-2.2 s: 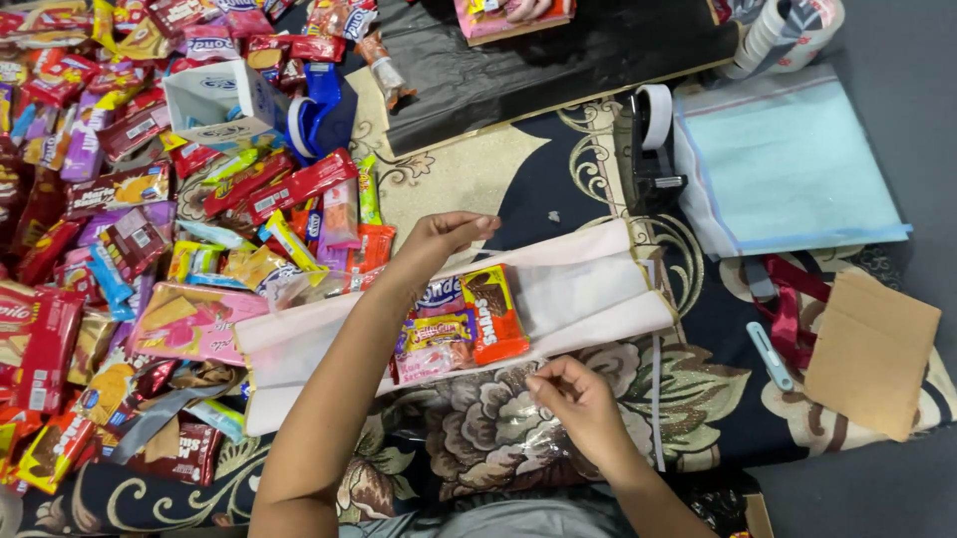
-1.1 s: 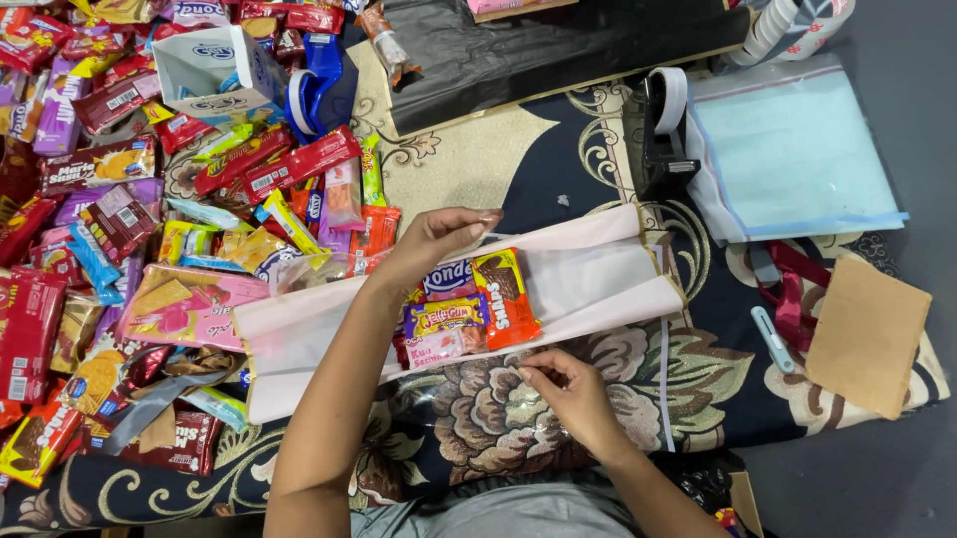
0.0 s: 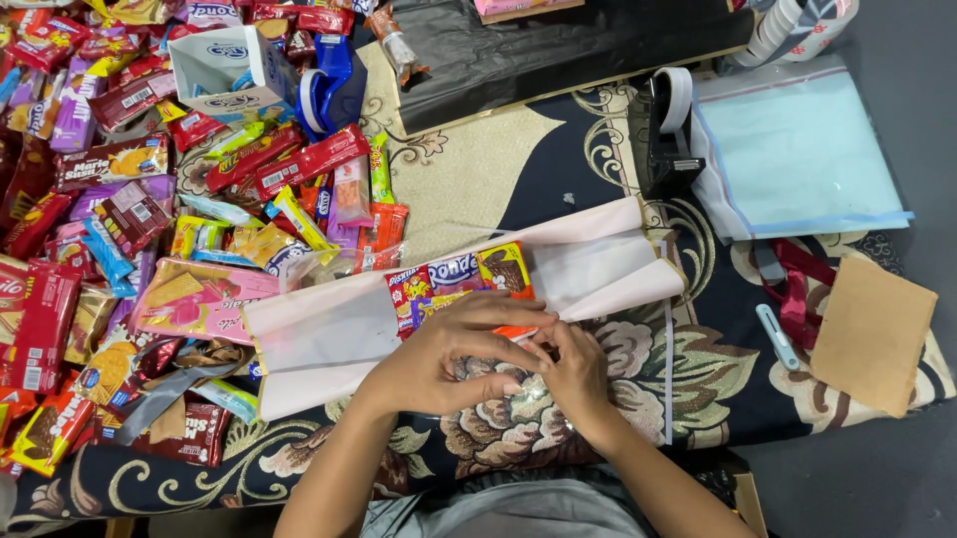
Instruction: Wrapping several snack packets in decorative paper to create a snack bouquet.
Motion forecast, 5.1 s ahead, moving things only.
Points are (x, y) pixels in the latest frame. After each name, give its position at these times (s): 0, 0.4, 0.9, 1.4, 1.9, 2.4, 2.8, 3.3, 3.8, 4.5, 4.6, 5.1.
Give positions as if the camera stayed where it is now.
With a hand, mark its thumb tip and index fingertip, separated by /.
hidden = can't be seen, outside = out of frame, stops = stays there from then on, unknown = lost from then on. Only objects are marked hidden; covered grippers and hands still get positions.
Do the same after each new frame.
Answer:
bundle of snack packets: (465, 299) (465, 300) (467, 300) (471, 303) (469, 303) (467, 303) (468, 307) (469, 308) (469, 307) (472, 326) (473, 330) (475, 335)
pale pink gold-edged wrapping paper: (465, 306) (465, 307) (467, 305) (468, 306) (468, 304) (467, 303) (468, 308) (468, 308) (469, 308) (468, 325) (470, 331) (472, 336)
left hand: (522, 389)/(540, 373) (521, 362)/(539, 347) (519, 323)/(537, 304) (492, 202)/(499, 199) (482, 200)/(485, 202) (482, 217)/(481, 219) (480, 214)/(479, 220) (481, 236)/(484, 230) (472, 233)/(466, 241) (476, 291)/(475, 254) (473, 267)/(469, 259) (495, 298)/(476, 281)
right hand: (528, 348)/(541, 346) (527, 340)/(548, 343) (517, 335)/(520, 318) (521, 333)/(520, 299) (519, 333)/(512, 309) (516, 306)/(514, 291) (497, 254)/(489, 231) (494, 252)/(491, 250) (493, 246)/(491, 252) (504, 248)/(497, 257) (507, 250)/(503, 259) (501, 256)/(496, 267)

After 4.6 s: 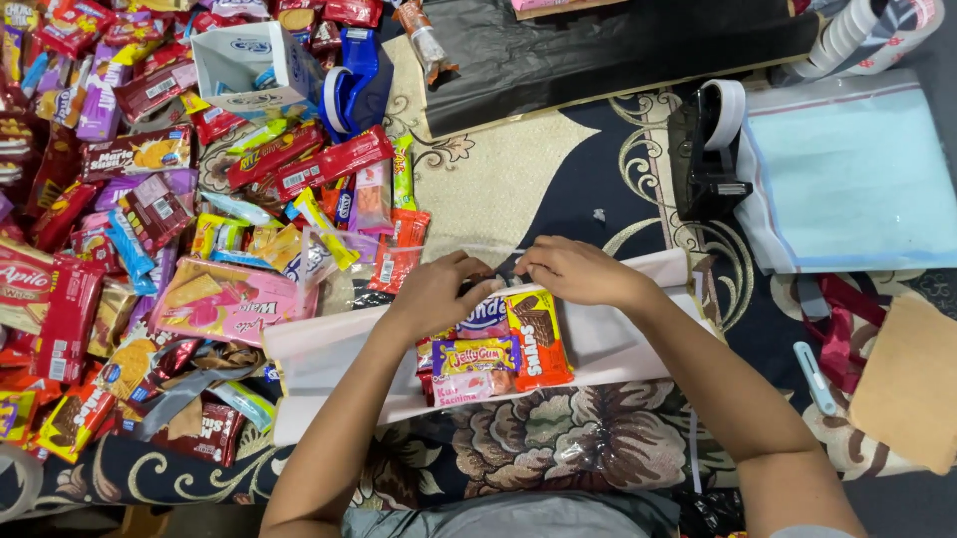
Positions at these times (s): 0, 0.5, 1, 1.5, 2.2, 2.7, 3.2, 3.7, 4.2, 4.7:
left hand: (496, 287)/(492, 275) (517, 320)/(498, 296) (518, 338)/(497, 304) (479, 299)/(482, 265) (501, 396)/(507, 358) (509, 391)/(510, 373) (468, 395)/(462, 367) (433, 426)/(417, 386) (567, 394)/(572, 328) (553, 375)/(570, 325)
right hand: (532, 269)/(527, 276) (526, 276)/(519, 284) (514, 287)/(536, 308) (556, 360)/(549, 287) (517, 390)/(518, 358) (515, 385)/(525, 374) (515, 392)/(510, 350) (574, 380)/(580, 338) (584, 414)/(598, 371) (553, 387)/(582, 339)

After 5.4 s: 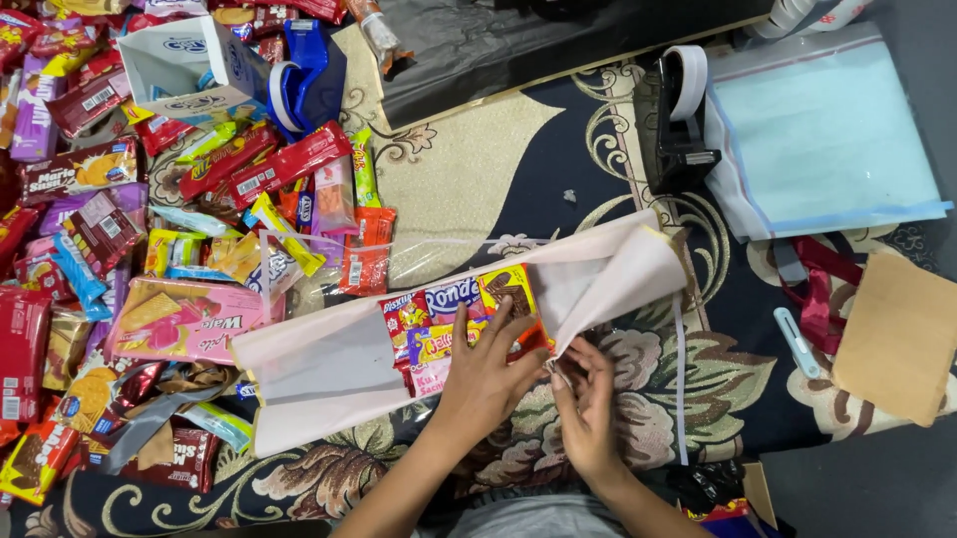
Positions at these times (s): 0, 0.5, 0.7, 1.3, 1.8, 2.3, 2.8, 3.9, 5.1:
left hand: (548, 372)/(542, 355) (534, 369)/(528, 359) (526, 372)/(502, 363) (536, 376)/(512, 361) (544, 361)/(527, 304) (545, 363)/(528, 305) (529, 366)/(547, 347) (529, 353)/(550, 336) (523, 372)/(552, 327)
right hand: (557, 380)/(574, 342) (558, 379)/(561, 363) (556, 379)/(557, 361) (557, 371)/(559, 351) (564, 389)/(576, 363) (540, 363)/(560, 315) (544, 375)/(565, 327) (545, 378)/(561, 321) (535, 364)/(542, 323)

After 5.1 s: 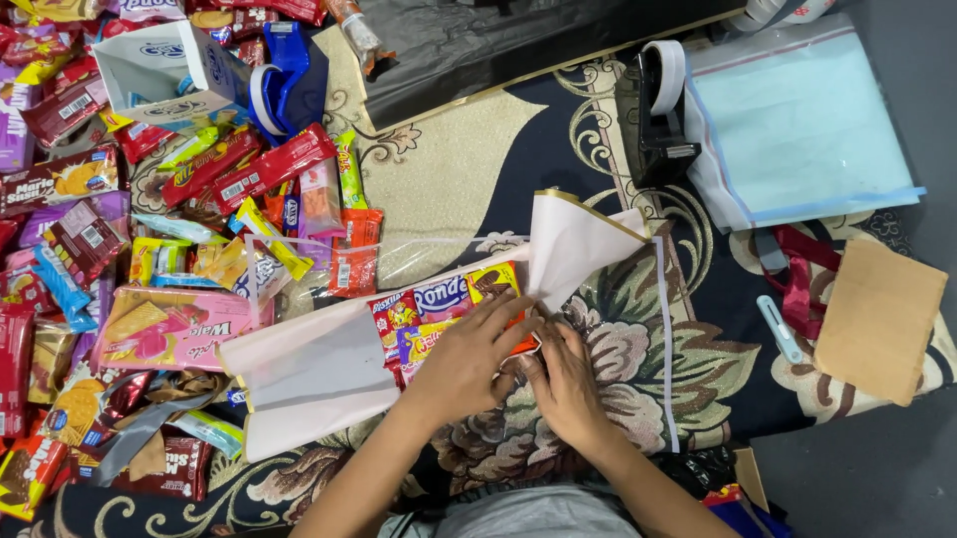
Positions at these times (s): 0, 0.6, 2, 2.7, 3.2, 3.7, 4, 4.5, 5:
left hand: (514, 367)/(541, 322) (517, 306)/(532, 292) (509, 302)/(514, 296) (510, 300)/(518, 292) (500, 293)/(516, 285) (503, 294)/(516, 289) stops
right hand: (526, 359)/(532, 318) (527, 360)/(538, 341) (543, 341)/(547, 337) (539, 343)/(541, 332) (511, 367)/(540, 304) (512, 370)/(536, 302) (608, 356)/(619, 336) (537, 353)/(535, 323) (537, 344)/(537, 341)

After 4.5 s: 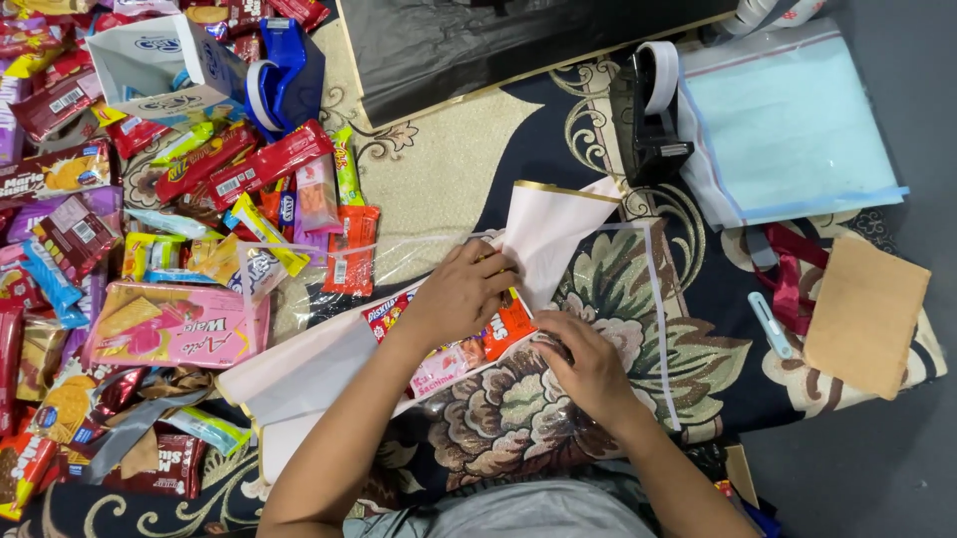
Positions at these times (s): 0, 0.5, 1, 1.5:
right hand: (533, 350)/(531, 321) (533, 342)/(533, 339) (519, 355)/(531, 315) (522, 359)/(548, 308)

